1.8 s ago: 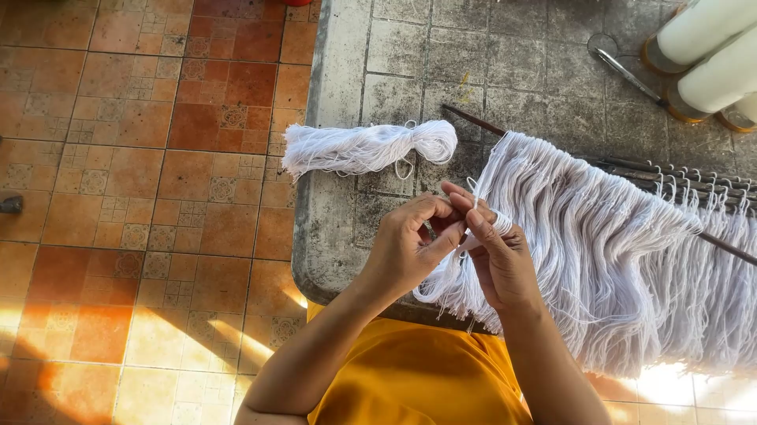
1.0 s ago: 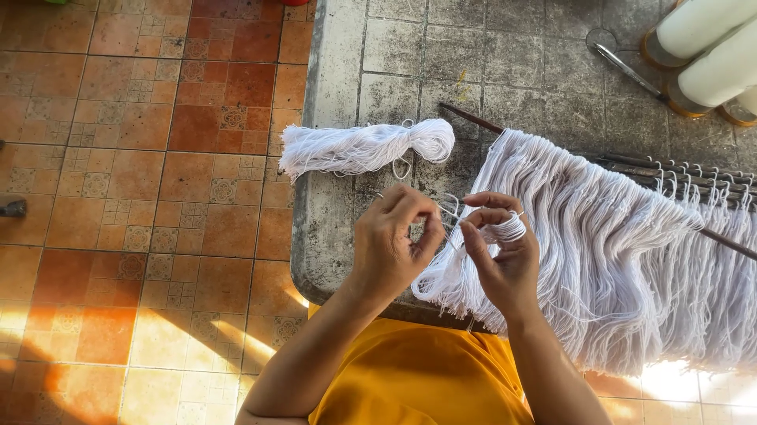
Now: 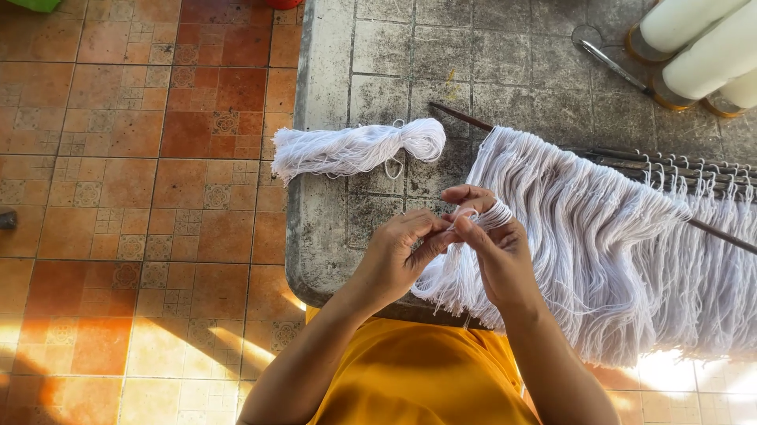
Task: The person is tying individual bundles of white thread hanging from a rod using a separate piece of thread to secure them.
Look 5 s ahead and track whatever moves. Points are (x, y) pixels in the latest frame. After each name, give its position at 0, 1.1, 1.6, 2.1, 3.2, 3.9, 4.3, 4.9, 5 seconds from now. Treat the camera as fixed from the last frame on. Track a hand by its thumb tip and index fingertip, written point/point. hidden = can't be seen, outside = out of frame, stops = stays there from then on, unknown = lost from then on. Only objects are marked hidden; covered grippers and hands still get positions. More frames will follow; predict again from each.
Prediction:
small bunch of knotted white threads: (494, 216) (477, 211) (454, 184) (457, 206) (525, 305) (484, 259) (471, 253) (480, 255) (478, 258)
left hand: (456, 229)/(458, 237) (400, 158)/(399, 162) (410, 175)/(404, 175) (430, 204)/(429, 204) (439, 245)/(434, 275) (401, 212)/(413, 234) (392, 214)/(405, 238) stops
right hand: (457, 219)/(457, 221) (502, 155)/(474, 166) (472, 148)/(436, 141) (465, 185)/(432, 174) (483, 298)/(507, 329) (432, 290)/(443, 250) (471, 262)/(439, 254) (436, 275)/(440, 258) (434, 268)/(438, 260)

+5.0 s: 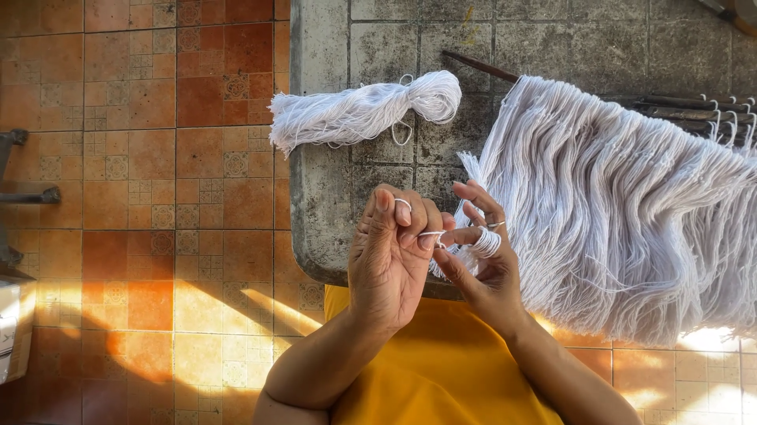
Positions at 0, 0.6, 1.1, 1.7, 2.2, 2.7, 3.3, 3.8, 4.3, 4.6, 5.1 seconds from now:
white thread skein: (364, 112) (364, 112) (364, 112) (364, 112) (350, 115) (339, 120) (332, 121) (339, 125) stops
small bunch of knotted white threads: (486, 243) (510, 211) (505, 238) (486, 219) (443, 124) (435, 119) (528, 401) (555, 141) (596, 153) (452, 197) (414, 209)
single white thread strand: hidden hidden hidden hidden hidden hidden (413, 228) (443, 194) (438, 200) (403, 206) (371, 211)
left hand: (383, 197)/(400, 225) (388, 202)/(396, 235) (345, 206)/(330, 192) (411, 261)/(395, 284) (401, 132)/(401, 133) (387, 128)/(395, 127) (388, 115)/(398, 111) (411, 209)/(435, 191) (345, 209)/(343, 203) (351, 194)/(343, 193) (328, 223)/(318, 225)
right hand: (434, 255)/(440, 246) (485, 230)/(480, 239) (552, 210)/(571, 240) (554, 132)/(537, 158) (422, 142)/(425, 137) (420, 140)/(426, 135) (462, 302)/(467, 314) (520, 142)/(529, 149) (543, 165)/(552, 170) (417, 231)/(430, 219) (390, 248)/(389, 231)

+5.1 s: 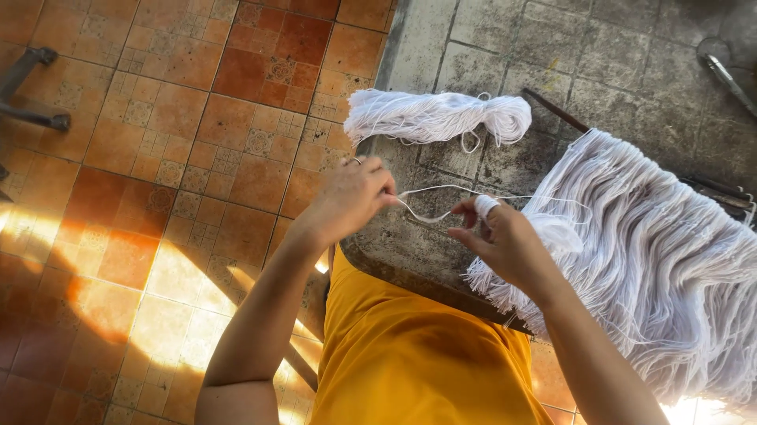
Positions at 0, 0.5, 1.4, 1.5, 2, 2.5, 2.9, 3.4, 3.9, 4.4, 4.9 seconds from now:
small bunch of knotted white threads: (487, 208) (563, 203) (604, 205) (606, 225) (619, 224) (599, 225) (590, 222) (579, 217) (585, 233) (596, 219) (564, 219)
single white thread strand: (444, 201) (526, 197) (537, 229) (546, 243) (507, 219) (550, 222) (552, 216) (538, 223) (538, 217) (549, 217) (540, 219)
left hand: (397, 203)/(387, 202) (523, 227)/(539, 176) (519, 264)/(525, 270) (537, 270)/(543, 273) (540, 223)/(545, 200) (543, 214)/(535, 216) (555, 217)/(557, 212) (540, 215)/(539, 216) (533, 200)/(526, 214) (543, 216)/(537, 221) (551, 205)/(543, 203)
right hand: (455, 238)/(456, 223) (509, 204)/(525, 207) (532, 218)/(536, 207) (526, 236)/(531, 225) (558, 222)/(563, 222) (549, 227)/(551, 228) (558, 216)/(546, 225) (553, 214)/(537, 224) (546, 230)/(538, 234) (567, 233)/(541, 200) (554, 235)/(550, 245)

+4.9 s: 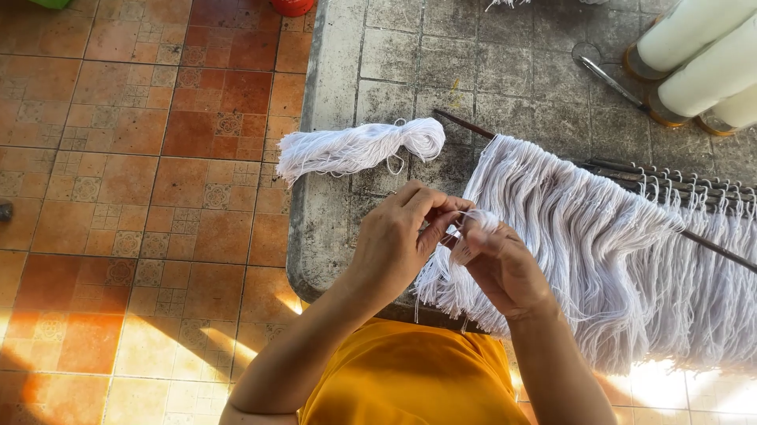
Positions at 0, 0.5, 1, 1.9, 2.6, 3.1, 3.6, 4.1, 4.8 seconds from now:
white thread skein: (361, 146) (361, 146) (361, 146) (361, 146) (361, 146) (361, 146) (361, 146) (361, 146) (356, 184)
small bunch of knotted white threads: (481, 221) (498, 226) (487, 232) (481, 194) (417, 167) (432, 172) (488, 184) hidden hidden
left hand: (455, 211)/(448, 210) (468, 241)/(457, 223) (431, 226)/(422, 257) (483, 199)/(482, 194) (421, 124)/(415, 115) (447, 132)/(442, 132) (484, 217)/(490, 207) (417, 222)/(416, 220) (395, 200)/(392, 177)
right hand: (476, 237)/(475, 246) (520, 202)/(495, 216) (517, 247)/(515, 245) (493, 194)/(501, 196) (535, 180)/(539, 158) (534, 182)/(538, 160) (530, 175)/(534, 156) (536, 162)/(538, 138) (422, 202)/(426, 202)

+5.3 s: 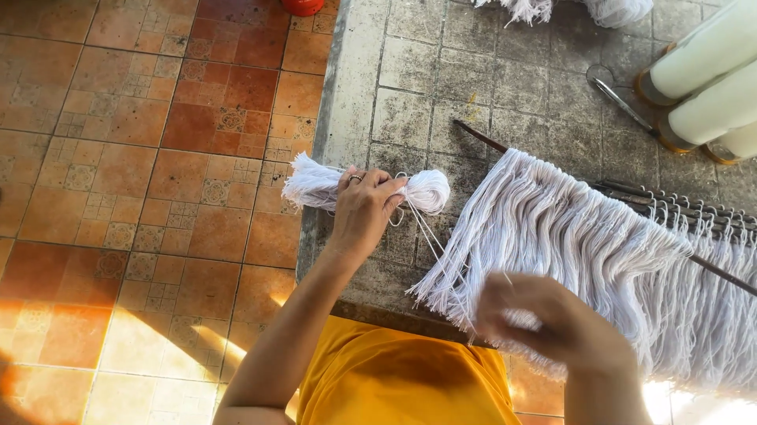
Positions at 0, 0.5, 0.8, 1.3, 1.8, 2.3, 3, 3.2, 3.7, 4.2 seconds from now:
single white thread strand: (432, 240) (488, 228) (463, 226) (440, 238) (429, 237) (428, 238) (429, 238) stops
left hand: (400, 202)/(403, 180) (475, 239)/(500, 227) (387, 240)/(401, 228) (363, 249)/(355, 244) (357, 249)/(352, 247) (349, 252)/(344, 250) (335, 257)/(337, 254) (352, 263)/(349, 255) (352, 254)/(343, 258) (332, 236)/(333, 241)
right hand: (484, 328)/(483, 335) (526, 204)/(517, 208) (545, 211)/(543, 219) (511, 221)/(519, 209) (379, 296)/(391, 244) (375, 304)/(388, 242) (379, 305)/(394, 245) stops

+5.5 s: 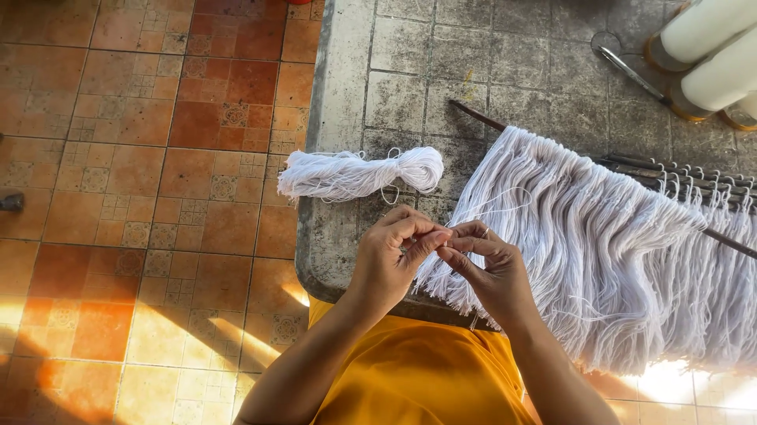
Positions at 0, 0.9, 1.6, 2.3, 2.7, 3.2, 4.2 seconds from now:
single white thread strand: (450, 233) (515, 234) (455, 208) (446, 257) (532, 246) (571, 253) (470, 234)
left hand: (444, 231)/(443, 246) (473, 250)/(481, 256) (453, 218)/(452, 219) (449, 244)/(448, 240) (542, 312)/(533, 325) (563, 253)/(561, 251) (466, 237)/(463, 240)
right hand: (440, 251)/(437, 250) (550, 225)/(532, 225) (458, 241)/(461, 203) (453, 251)/(460, 230) (544, 225)/(550, 224) (560, 252)/(566, 247) (483, 220)/(472, 230)

